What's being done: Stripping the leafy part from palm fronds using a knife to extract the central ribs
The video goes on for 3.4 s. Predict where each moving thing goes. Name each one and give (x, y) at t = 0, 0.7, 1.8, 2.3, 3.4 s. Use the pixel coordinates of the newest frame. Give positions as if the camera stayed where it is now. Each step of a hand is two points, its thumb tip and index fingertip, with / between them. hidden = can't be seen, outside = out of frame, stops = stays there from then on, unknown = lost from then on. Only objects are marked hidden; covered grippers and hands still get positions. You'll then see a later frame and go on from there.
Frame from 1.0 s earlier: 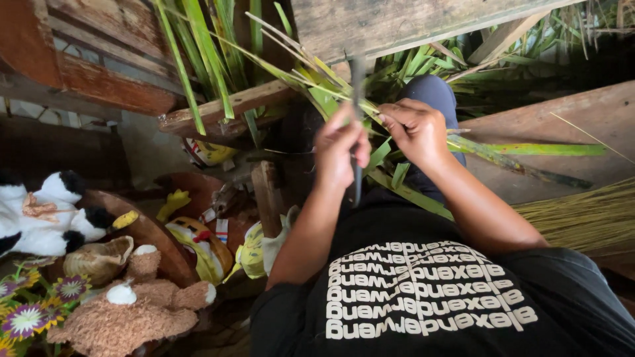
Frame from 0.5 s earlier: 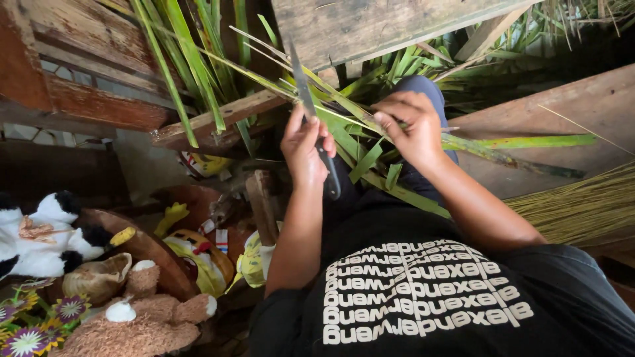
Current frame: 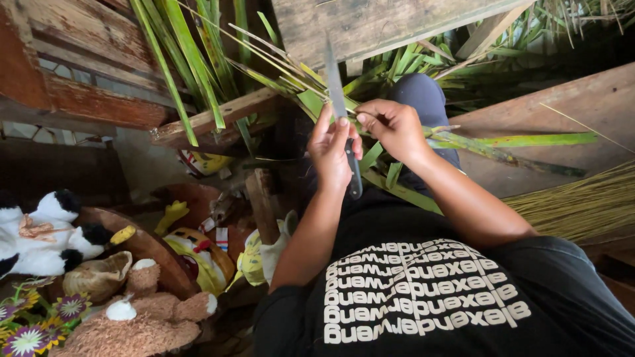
black-handled knife: (341, 117) (333, 116) (350, 119) (357, 128) (362, 127)
palm leaflet with thin central rib: (337, 103) (349, 108) (358, 115) (363, 115) (373, 119)
left hand: (344, 123)/(328, 99) (334, 119)/(321, 94) (351, 125)/(339, 98) (359, 129)/(352, 104) (366, 138)/(356, 108)
right hand: (361, 118)/(357, 117) (371, 118)/(369, 122) (365, 115)/(361, 117) stops

